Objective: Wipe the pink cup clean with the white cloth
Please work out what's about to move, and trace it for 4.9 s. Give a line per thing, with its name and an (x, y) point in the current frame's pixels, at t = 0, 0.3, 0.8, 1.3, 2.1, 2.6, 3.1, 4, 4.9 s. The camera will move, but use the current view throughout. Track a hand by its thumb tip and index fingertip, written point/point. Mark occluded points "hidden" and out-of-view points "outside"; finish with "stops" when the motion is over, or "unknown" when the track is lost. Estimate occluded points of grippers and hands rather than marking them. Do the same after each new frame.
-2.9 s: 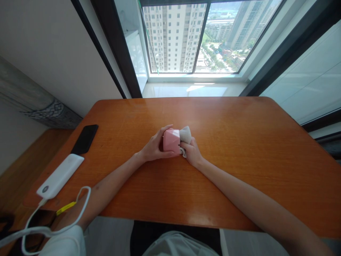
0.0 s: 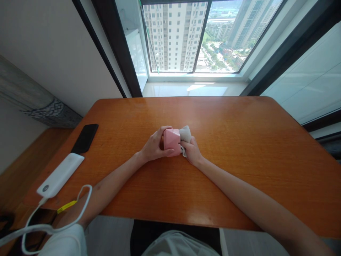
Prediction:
left hand: (175, 153)/(172, 129) (174, 156)/(172, 127) (174, 157)/(179, 150) (173, 160)/(177, 148) (175, 155)/(176, 134) (174, 145)/(173, 133) (167, 130)/(169, 138) (160, 128)/(167, 131) (166, 145)/(180, 140)

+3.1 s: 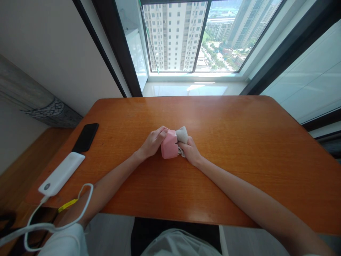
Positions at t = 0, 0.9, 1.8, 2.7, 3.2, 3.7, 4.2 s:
pink faceted cup: (169, 144) (169, 147) (176, 141) (178, 141) (177, 142) (176, 142) (173, 144)
white cloth: (182, 136) (181, 137) (188, 133) (190, 132) (188, 133) (187, 133) (185, 135)
left hand: (167, 129)/(169, 137) (160, 127)/(167, 130) (166, 144)/(180, 139) (173, 153)/(182, 142) (175, 155)/(181, 141) (176, 158)/(175, 129) (171, 144)/(170, 135)
right hand: (175, 144)/(174, 144) (175, 146)/(173, 147) (180, 138)/(180, 140) (182, 138)/(183, 141) (180, 139)/(181, 142) (179, 140)/(180, 142) (178, 142)/(177, 144)

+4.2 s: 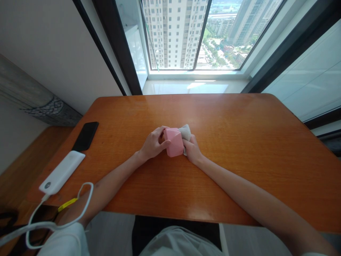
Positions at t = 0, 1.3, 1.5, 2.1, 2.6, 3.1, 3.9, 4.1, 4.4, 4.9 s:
left hand: (172, 142)/(171, 133) (174, 155)/(176, 135) (176, 155)/(175, 127) (170, 136)/(170, 124) (172, 160)/(174, 132) (176, 155)/(172, 125) (172, 157)/(175, 132) (174, 156)/(173, 126) (174, 157)/(171, 122) (175, 158)/(174, 131)

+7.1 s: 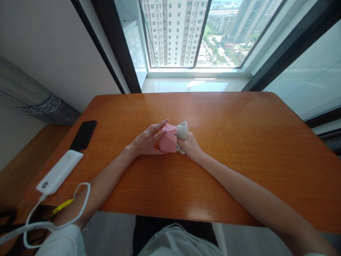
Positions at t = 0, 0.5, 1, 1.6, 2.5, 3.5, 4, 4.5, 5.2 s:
white cloth: (182, 132) (183, 131) (182, 133) (181, 134) (180, 135) stops
left hand: (167, 152)/(168, 130) (167, 152)/(171, 137) (169, 158)/(169, 127) (169, 155)/(168, 124) (170, 153)/(168, 126) (169, 157)/(168, 128) (162, 145)/(168, 127) stops
right hand: (168, 140)/(170, 139) (168, 141)/(171, 140) (172, 143)/(173, 143) (173, 144)/(175, 145) (171, 145)/(174, 146) (170, 143)/(171, 140) (168, 145)/(167, 139) (170, 143)/(167, 134) (170, 143)/(166, 135)

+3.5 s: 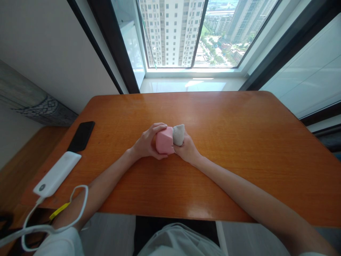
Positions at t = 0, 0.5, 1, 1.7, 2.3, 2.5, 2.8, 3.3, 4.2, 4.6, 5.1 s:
left hand: (168, 156)/(166, 128) (161, 145)/(167, 126) (161, 147)/(166, 125) (160, 145)/(165, 125) (160, 144)/(165, 125) (160, 144)/(165, 125) (160, 143)/(165, 125) (160, 143)/(165, 125) (158, 149)/(162, 126) (159, 156)/(163, 135) (165, 158)/(165, 127)
right hand: (169, 143)/(170, 140) (167, 145)/(166, 139) (169, 143)/(166, 134) stops

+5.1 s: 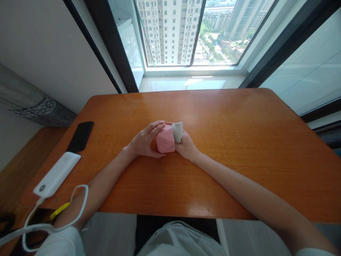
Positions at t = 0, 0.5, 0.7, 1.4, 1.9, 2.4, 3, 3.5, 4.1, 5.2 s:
left hand: (165, 157)/(165, 126) (161, 143)/(164, 123) (161, 143)/(165, 121) (165, 159)/(166, 132) (166, 144)/(166, 128) (161, 129)/(168, 130) (159, 125)/(168, 130) (160, 125)/(169, 132) (159, 125)/(168, 131) (168, 159)/(168, 129)
right hand: (167, 141)/(163, 133) (167, 142)/(163, 137) (168, 142)/(162, 135) (168, 141)/(164, 136) (167, 142)/(166, 135) (167, 144)/(165, 131) (167, 143)/(164, 130) (166, 143)/(164, 132) (166, 143)/(163, 133) (171, 140)/(168, 142)

